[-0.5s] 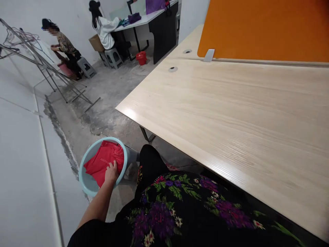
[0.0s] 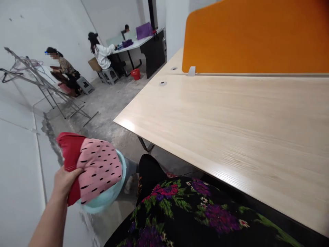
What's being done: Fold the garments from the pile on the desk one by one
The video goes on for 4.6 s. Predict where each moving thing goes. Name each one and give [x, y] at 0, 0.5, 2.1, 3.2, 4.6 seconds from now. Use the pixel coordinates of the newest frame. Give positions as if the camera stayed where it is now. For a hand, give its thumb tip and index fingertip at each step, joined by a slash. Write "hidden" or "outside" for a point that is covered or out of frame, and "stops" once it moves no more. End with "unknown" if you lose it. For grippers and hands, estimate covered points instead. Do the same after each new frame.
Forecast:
pink sweater with black dashes: [99, 169] hidden hidden [248, 115] [251, 147]
left hand: [83, 167]/[76, 166] [262, 131]/[295, 99] [224, 121]/[226, 117] [216, 104]/[211, 104] [251, 183]/[260, 179]

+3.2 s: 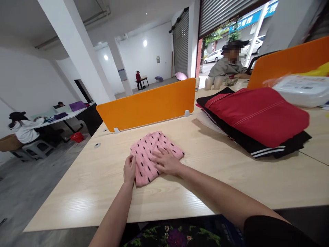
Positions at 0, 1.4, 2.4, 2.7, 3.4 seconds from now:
pink sweater with black dashes: [153, 156] [165, 179] [143, 163] [161, 177] [155, 181]
left hand: [135, 157]/[134, 156] [177, 213]/[180, 203] [148, 166]/[149, 162] [193, 210]/[200, 205] [123, 174]/[124, 168]
right hand: [156, 165]/[151, 159] [168, 153]/[168, 154] [176, 136]/[177, 139] [185, 130]/[186, 133] [172, 152]/[170, 153]

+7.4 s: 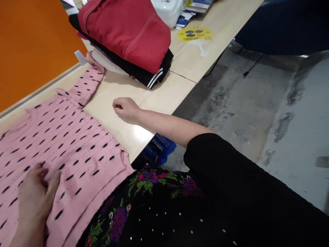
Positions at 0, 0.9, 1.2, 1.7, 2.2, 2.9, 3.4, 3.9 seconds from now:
pink sweater with black dashes: [54, 154] [54, 154] [54, 154] [71, 161] [83, 165] [86, 168] [79, 166] [74, 171]
right hand: [118, 109]/[116, 112] [110, 157]/[96, 147] [115, 179]/[103, 172] unknown

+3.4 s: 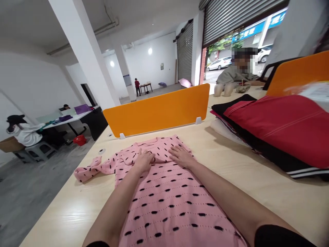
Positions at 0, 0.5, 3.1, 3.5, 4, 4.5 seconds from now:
left hand: [149, 162]/[155, 158] [132, 163]/[132, 161] [113, 140]/[113, 141] [131, 163]/[128, 157] [130, 164]/[125, 158] [133, 166]/[130, 157]
right hand: [170, 156]/[167, 152] [174, 152]/[172, 151] [173, 155]/[171, 150] [174, 154]/[173, 146] [177, 148]/[173, 148] [175, 150]/[173, 144]

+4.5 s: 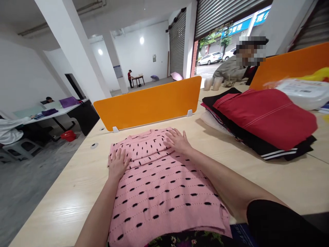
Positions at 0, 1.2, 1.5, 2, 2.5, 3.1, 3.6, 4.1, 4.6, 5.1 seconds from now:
pink sweater with black dashes: [157, 180] [157, 180] [157, 180] [157, 180] [155, 184] [147, 166] [149, 165] [148, 166] [145, 168] [144, 169]
left hand: [128, 158]/[124, 151] [133, 188]/[132, 174] [126, 207]/[129, 191] outside/[121, 225] [106, 239]/[117, 226] [104, 155]/[105, 160] [111, 155]/[112, 158] [115, 155]/[114, 159] [115, 153]/[113, 160] [113, 157]/[112, 162]
right hand: [168, 142]/[167, 136] [171, 161]/[168, 151] [184, 179]/[177, 165] [228, 228]/[206, 192] [223, 206]/[208, 203] [176, 133]/[177, 137] [173, 136]/[174, 138] [172, 138]/[173, 138] [169, 141]/[169, 139] [171, 139]/[169, 139]

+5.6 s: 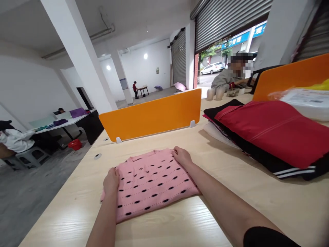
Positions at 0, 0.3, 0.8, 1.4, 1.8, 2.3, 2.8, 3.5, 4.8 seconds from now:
pink sweater with black dashes: [152, 184] [153, 184] [152, 183] [151, 186] [152, 185] [151, 184] [151, 179] [150, 191] [154, 189]
left hand: [116, 170]/[116, 173] [117, 170]/[118, 174] [118, 171]/[118, 176] [117, 172]/[116, 178] [118, 172]/[116, 178] [115, 167]/[114, 173] [119, 168]/[116, 172] [112, 205]/[105, 205] [128, 171]/[125, 171]
right hand: [173, 151]/[174, 154] [172, 153]/[175, 154] [175, 151]/[175, 153] [175, 151]/[175, 153] [175, 152]/[175, 154] [175, 148]/[175, 150] [177, 151]/[176, 151] [196, 180]/[198, 178] [171, 158]/[172, 156]

